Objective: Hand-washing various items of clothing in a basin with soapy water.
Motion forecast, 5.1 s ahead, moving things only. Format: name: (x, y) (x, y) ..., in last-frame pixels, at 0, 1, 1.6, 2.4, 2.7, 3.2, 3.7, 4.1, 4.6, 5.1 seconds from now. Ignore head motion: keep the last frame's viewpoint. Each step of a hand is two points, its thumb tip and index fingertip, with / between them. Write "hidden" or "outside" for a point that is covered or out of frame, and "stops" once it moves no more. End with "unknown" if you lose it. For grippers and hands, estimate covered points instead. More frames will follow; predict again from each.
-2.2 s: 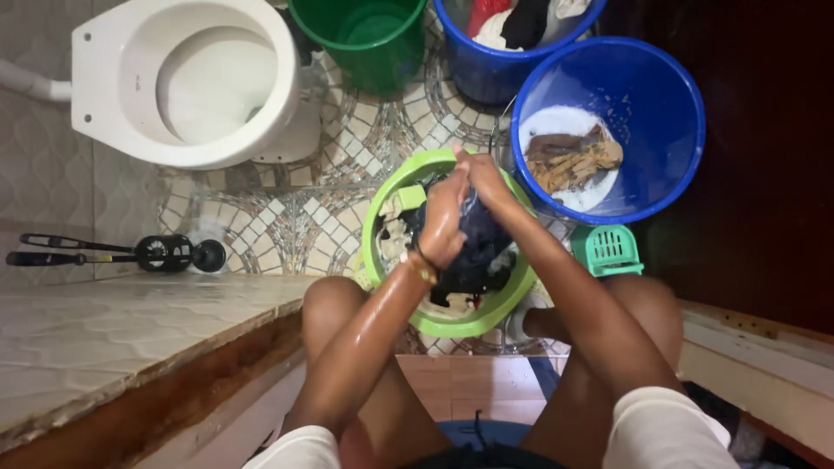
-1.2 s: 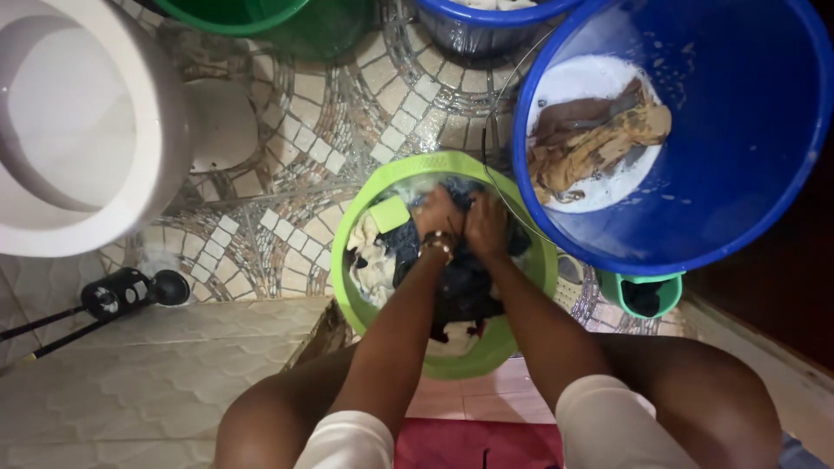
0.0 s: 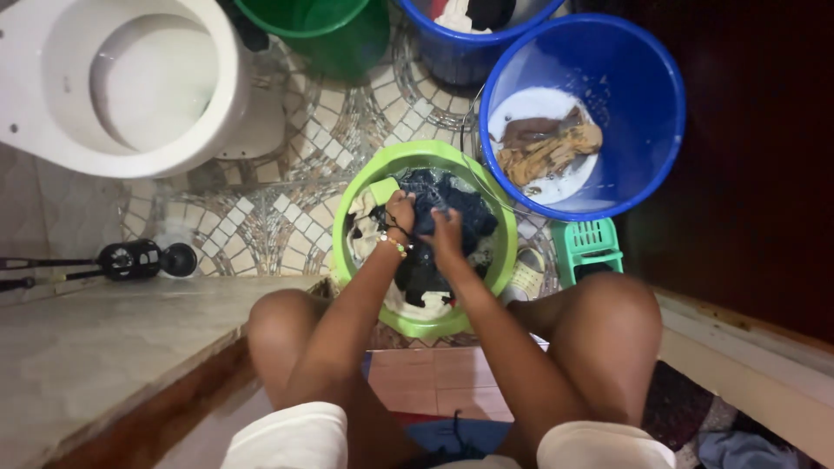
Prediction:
navy blue shorts: (443, 215) (439, 229) (437, 217) (450, 242) (448, 236) (441, 241) (427, 257) (419, 240) (427, 248) (434, 250)
left hand: (413, 194)/(408, 202) (418, 177)/(423, 192) (490, 235)/(478, 265) (435, 185)/(444, 198) (440, 203)/(452, 213) (418, 183)/(390, 188) (424, 187)/(413, 188) (388, 186)/(380, 196) (386, 189)/(391, 158) (462, 201)/(443, 188)
right hand: (435, 209)/(444, 206) (406, 259)/(412, 252) (465, 200)/(462, 193) (448, 181)/(449, 204) (451, 177)/(434, 192) (433, 210)/(442, 202) (407, 261)/(423, 256) (441, 218)/(456, 175) (447, 208)/(466, 193) (452, 199)/(458, 185)

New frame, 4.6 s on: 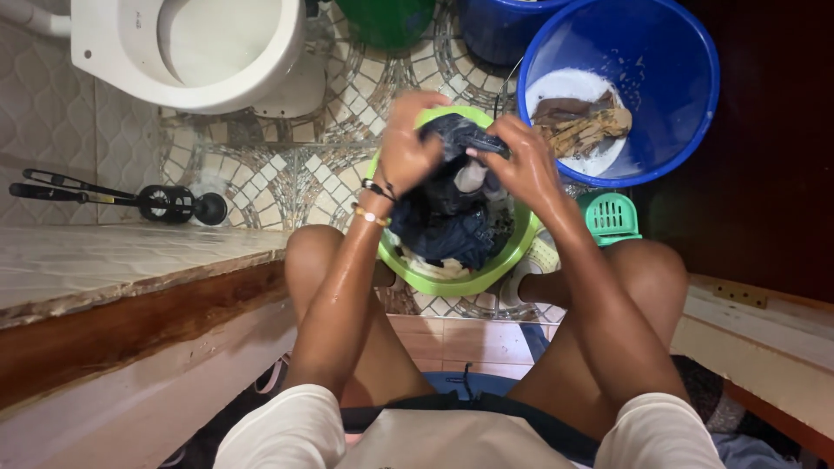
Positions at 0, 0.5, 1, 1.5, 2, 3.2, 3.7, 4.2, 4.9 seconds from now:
navy blue shorts: (450, 189) (455, 195) (445, 190) (462, 177) (470, 175) (456, 157) (444, 192) (452, 187) (437, 228)
left hand: (419, 129)/(427, 99) (486, 148)/(469, 136) (448, 142)/(430, 143) (455, 130)/(442, 104) (449, 169)/(423, 144) (332, 107)/(337, 110) (441, 138)/(446, 155) (455, 206)/(446, 173) (456, 215)/(439, 195)
right hand: (472, 152)/(490, 141) (476, 146)/(483, 136) (459, 163)/(468, 139) (492, 106)/(478, 106) (507, 98)/(489, 98) (593, 114)/(581, 94) (448, 176)/(451, 136) (475, 216)/(478, 186) (464, 204)/(478, 204)

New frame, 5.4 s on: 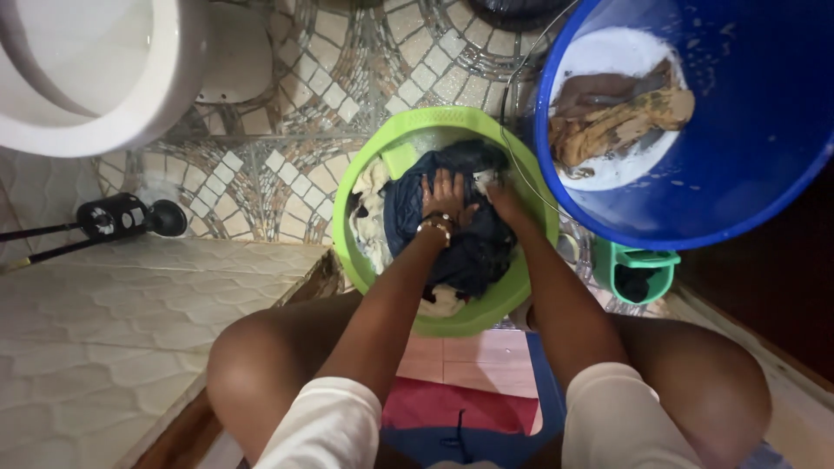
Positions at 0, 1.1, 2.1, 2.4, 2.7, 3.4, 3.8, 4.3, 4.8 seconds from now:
navy blue shorts: (452, 216) (463, 248) (426, 248) (457, 228) (499, 255) (492, 237) (459, 261) (441, 252) (439, 250)
left hand: (477, 206)/(456, 171) (411, 190)/(414, 188) (320, 161)/(376, 160) (435, 202)/(463, 194) (502, 251)/(510, 229) (476, 211)/(543, 222) (389, 208)/(517, 197) (430, 212)/(498, 191) (455, 253)/(524, 207)
right hand: (488, 183)/(498, 175) (458, 203)/(452, 179) (517, 300)/(540, 263) (568, 192)/(564, 175) (486, 241)/(531, 165) (524, 301)/(508, 253) (514, 362)/(499, 322) (534, 341)/(552, 284) (476, 315)/(541, 274)

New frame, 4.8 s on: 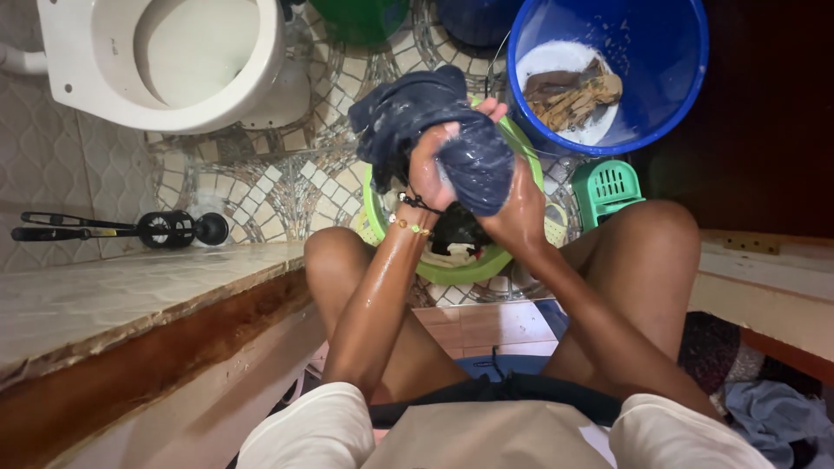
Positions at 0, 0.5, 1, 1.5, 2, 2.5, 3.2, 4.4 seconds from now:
navy blue shorts: (440, 137) (438, 124) (446, 142) (453, 175) (476, 153) (465, 170) (454, 193) (469, 212)
left hand: (450, 127)/(483, 104) (461, 131)/(496, 124) (449, 122)/(473, 124) (412, 154)/(469, 149) (483, 174)/(504, 203) (501, 209)/(511, 226) (429, 147)/(440, 139) (451, 200)/(458, 208)
right hand: (469, 188)/(500, 141) (479, 220)/(462, 191) (472, 214)/(436, 209) (455, 191)/(431, 195) (468, 135)/(450, 140) (466, 128)/(458, 119) (471, 143)/(476, 143) (441, 150)/(427, 123)

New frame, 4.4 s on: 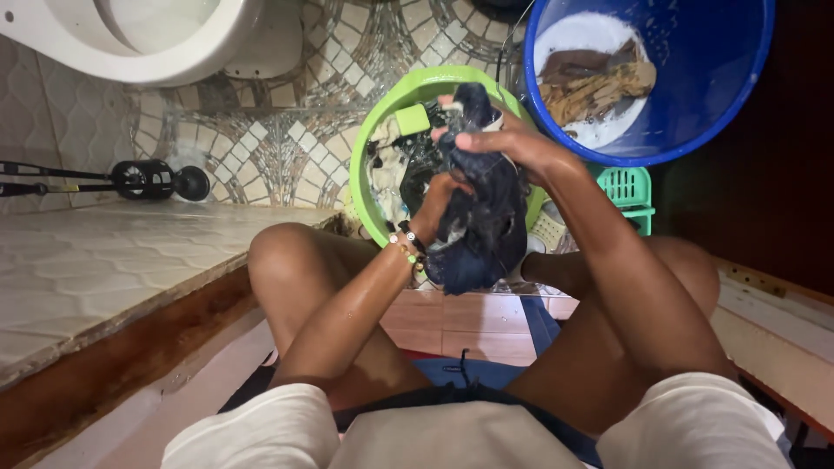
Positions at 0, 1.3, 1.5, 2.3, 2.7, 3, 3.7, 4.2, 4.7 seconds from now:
navy blue shorts: (480, 202) (471, 125) (496, 51) (582, 74) (574, 78) (553, 85) (533, 126) (541, 112) (559, 99)
left hand: (462, 182)/(468, 191) (440, 110)/(455, 109) (431, 7)/(463, 9) (572, 37)/outside (543, 91)/(546, 60) (544, 72)/(555, 36) (534, 81)/(543, 62) (537, 85)/(539, 72) (538, 93)/(535, 80)
right hand: (461, 139)/(449, 100) outside/(494, 7) outside (738, 4)/(714, 8) (557, 72)/(589, 27) (525, 109)/(561, 63) (523, 133)/(542, 117) (523, 109)/(541, 89) (551, 108)/(551, 115)

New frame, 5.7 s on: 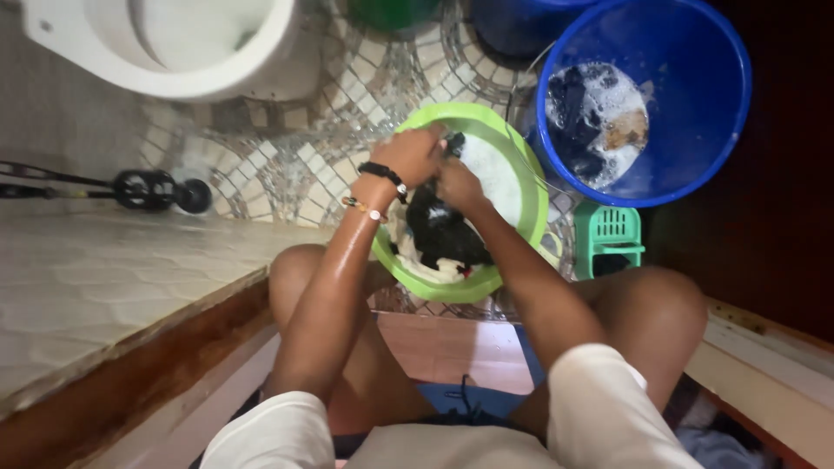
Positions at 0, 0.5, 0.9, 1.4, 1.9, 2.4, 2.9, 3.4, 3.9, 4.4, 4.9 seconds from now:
green soap bar: hidden hidden hidden (415, 217) (422, 235) (499, 196) (472, 226) (469, 203) (463, 217) (456, 232) (515, 232)
black garment: (443, 228) (443, 228) (443, 228) (443, 228) (455, 210) (458, 189) (482, 184) (488, 176) stops
cream garment with dark patches: (424, 261) (424, 261) (424, 261) (424, 261) (424, 261) (424, 261) (424, 261) (424, 261) (436, 221) (427, 220) (460, 257)
left hand: (441, 147)/(438, 137) (428, 126)/(430, 108) (432, 124)/(431, 104) (439, 130)/(436, 113) (442, 132)/(438, 117) (452, 137)/(447, 121) (458, 143)/(452, 131) (449, 138)/(443, 126) (447, 124)/(447, 108) (445, 113)/(447, 100) (463, 208)/(475, 178)
right hand: (440, 183)/(438, 175) (420, 168)/(432, 140) (416, 155)/(428, 144) (407, 226)/(413, 214) (427, 245)/(432, 220) (489, 203)/(499, 184) (464, 228)/(475, 204) (460, 212)/(475, 196) (401, 188)/(405, 186) (457, 220)/(457, 212) (514, 223)/(506, 213)

